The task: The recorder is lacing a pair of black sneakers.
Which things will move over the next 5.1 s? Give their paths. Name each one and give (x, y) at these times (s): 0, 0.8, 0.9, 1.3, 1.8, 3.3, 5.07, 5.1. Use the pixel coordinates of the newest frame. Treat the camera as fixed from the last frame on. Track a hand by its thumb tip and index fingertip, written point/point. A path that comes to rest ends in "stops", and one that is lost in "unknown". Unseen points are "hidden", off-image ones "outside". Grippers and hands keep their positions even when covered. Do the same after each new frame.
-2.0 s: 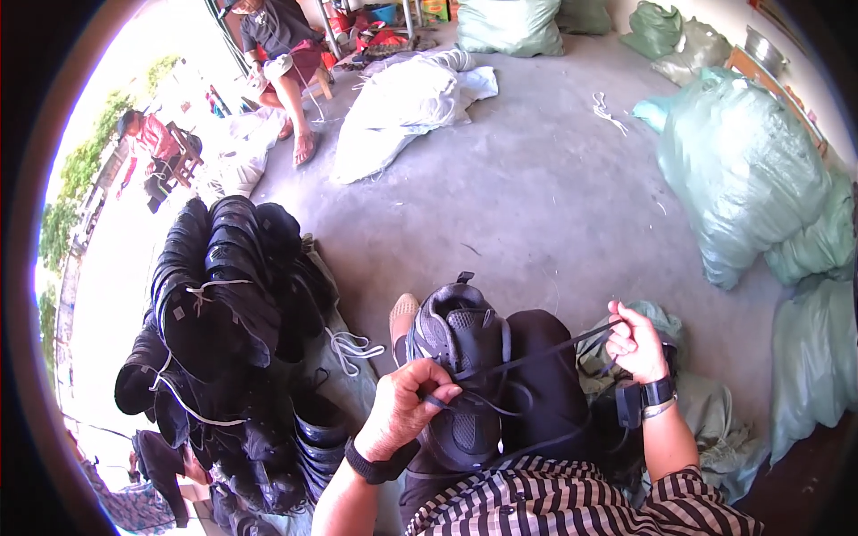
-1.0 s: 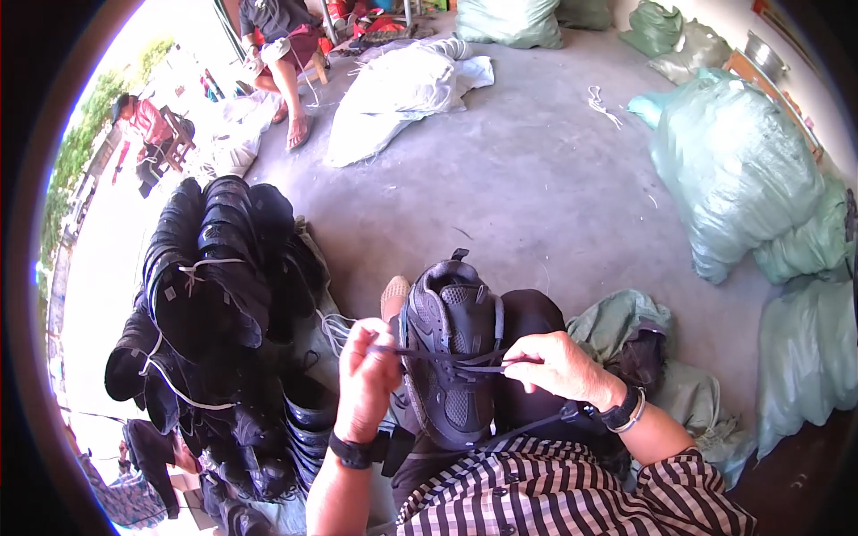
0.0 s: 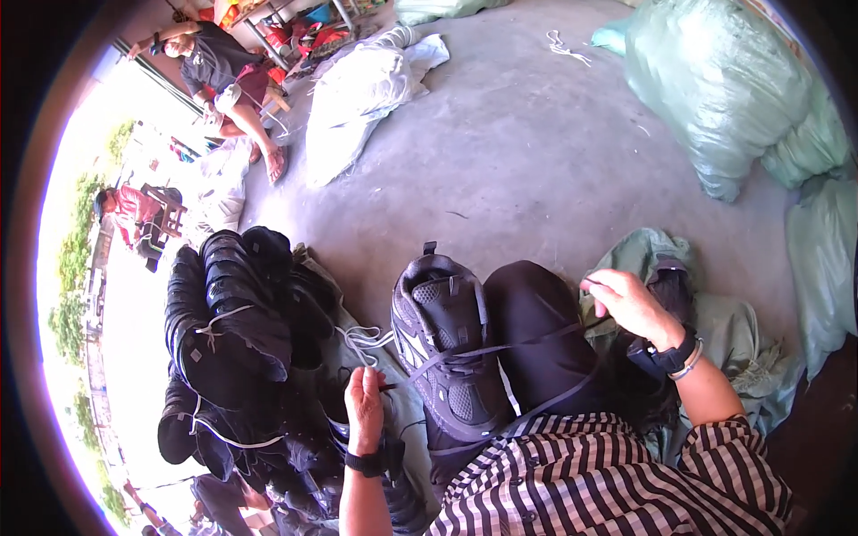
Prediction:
black sneaker: (446, 346) (451, 344) (450, 344) (451, 345) (449, 347) (467, 349) (454, 350) (454, 351)
left hand: (371, 368)/(383, 379) (401, 354)/(407, 355) (409, 357)/(417, 360) (421, 358)/(428, 367) (429, 354)/(424, 365) (458, 334)/(456, 331) (440, 341)/(442, 334) (440, 341)/(442, 332)
right hand: (590, 284)/(583, 286) (499, 334)/(507, 330) (498, 330)/(504, 326) (500, 338)/(502, 331) (505, 335)/(499, 327) (495, 323)/(502, 316) (504, 310)/(490, 312) (504, 311)/(490, 313)

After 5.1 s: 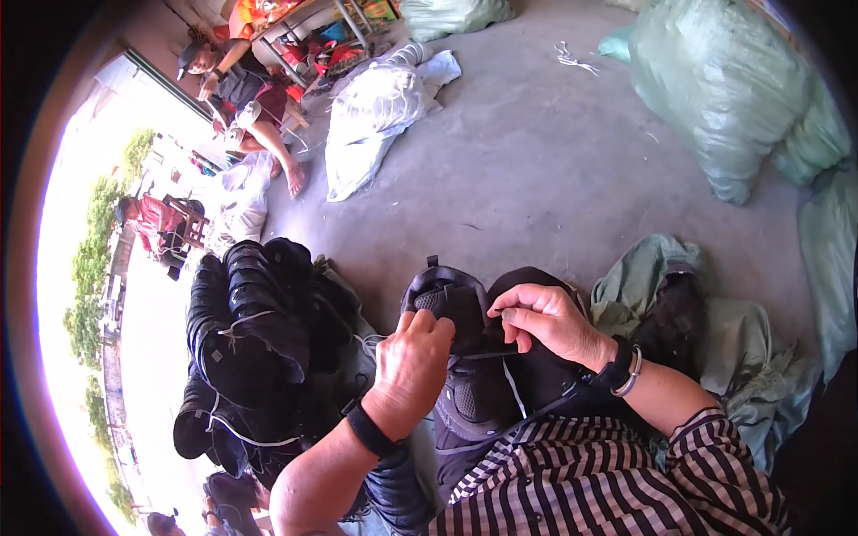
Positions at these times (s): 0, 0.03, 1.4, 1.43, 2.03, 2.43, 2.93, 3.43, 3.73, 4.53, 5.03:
black shoelace: (480, 355) (480, 356) (496, 332) (496, 332) (490, 321) (448, 370) (473, 354) (477, 352) stops
left hand: (444, 343)/(447, 336) (445, 342)/(446, 334) (479, 343)/(478, 337) (481, 341)/(479, 337) (484, 343)/(480, 335) (551, 417)/(551, 404) (451, 328)/(451, 317) (450, 336)/(444, 329) (446, 343)/(440, 339) (452, 338)/(449, 327) (448, 340)/(447, 333)
right hand: (504, 313)/(491, 315) (504, 313)/(491, 315) (509, 311)/(496, 312) (510, 311)/(496, 313) (498, 299)/(494, 298) (474, 306)/(477, 308) (492, 324)/(495, 319) (484, 330)/(487, 323) (486, 334)/(484, 328) (483, 329)/(485, 327) (483, 301)/(481, 305)

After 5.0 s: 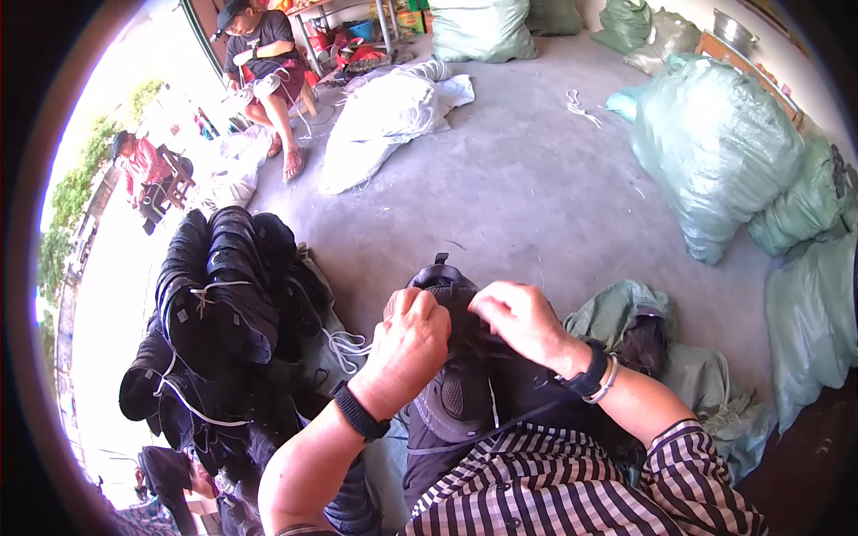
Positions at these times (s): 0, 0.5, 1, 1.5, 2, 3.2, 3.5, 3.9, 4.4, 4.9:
black shoelace: (469, 354) (456, 353) (449, 346) (454, 342) (463, 341) (460, 347) (474, 341) (481, 341) (462, 342) (461, 346)
left hand: (440, 336)/(440, 329) (433, 341)/(416, 341) (347, 349)/(373, 373) (346, 274)/(378, 270) (282, 327)/(294, 325) (406, 336)/(409, 330) (454, 326)/(456, 318) (438, 337)/(426, 326) (423, 358)/(410, 360) (427, 358)/(414, 358)
right hand: (480, 303)/(476, 308) (479, 350)/(490, 342) (521, 350)/(527, 345) (541, 276)/(543, 317) (665, 261)/(665, 279) (501, 334)/(495, 319) (499, 350)/(499, 333) (558, 291)/(551, 286) (498, 333)/(509, 328) (507, 352)/(502, 350)

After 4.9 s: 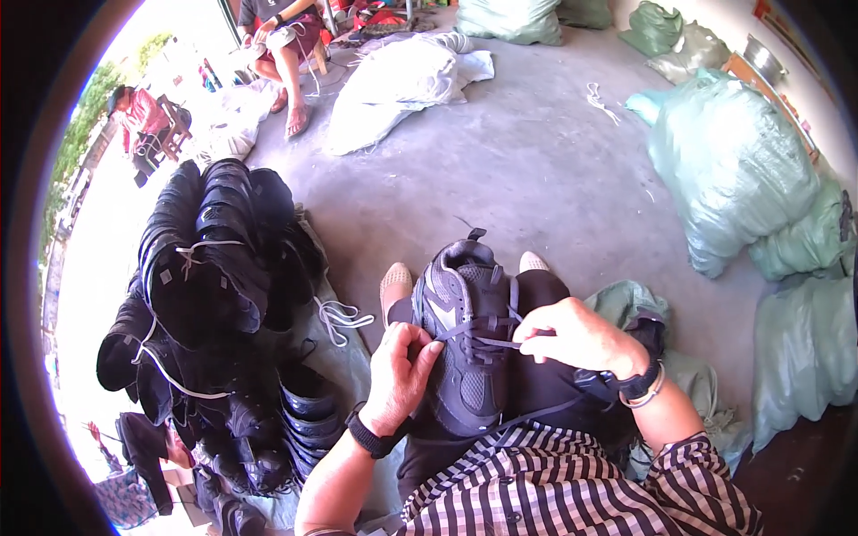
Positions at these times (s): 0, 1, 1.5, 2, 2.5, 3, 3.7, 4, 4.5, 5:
left hand: (437, 344)/(423, 343) (256, 296)/(248, 305) (274, 332)/(269, 339) (365, 323)/(354, 280) (416, 314)/(427, 314) (431, 339)/(426, 348) (444, 315)/(431, 323) (452, 322)/(462, 301) (450, 323)/(459, 309) (444, 317)/(463, 317)
right hand: (527, 346)/(520, 343) (529, 318)/(525, 305) (564, 341)/(563, 336) (563, 284)/(561, 256) (523, 329)/(524, 327) (509, 331)/(513, 330) (519, 322)/(518, 318) (523, 322)/(510, 313) (510, 320)/(513, 316) (506, 273)/(513, 272)

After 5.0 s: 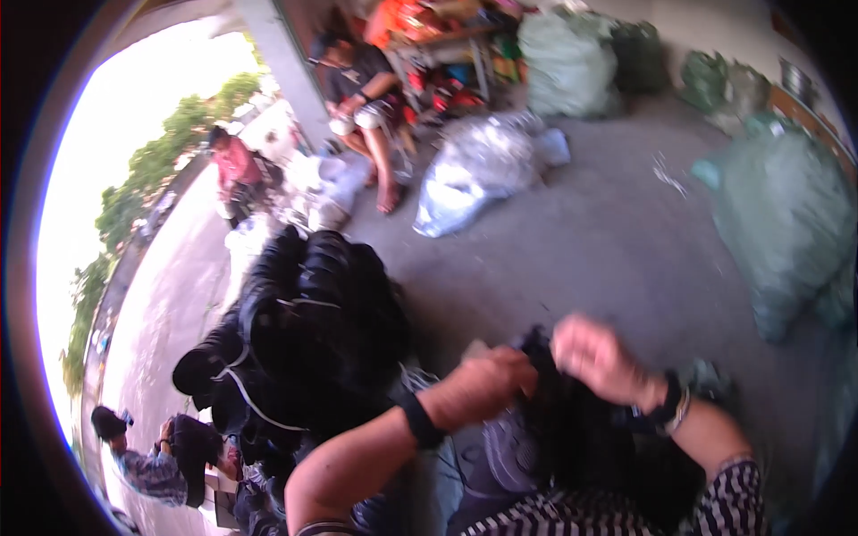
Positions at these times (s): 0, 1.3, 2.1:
black shoelace: (536, 407) (522, 407) (540, 382)
left hand: (510, 389)/(526, 390) (488, 396)/(509, 370) (494, 421)/(523, 360)
right hand: (561, 355)/(568, 355) (526, 381)/(521, 373) (649, 270)/(651, 269)

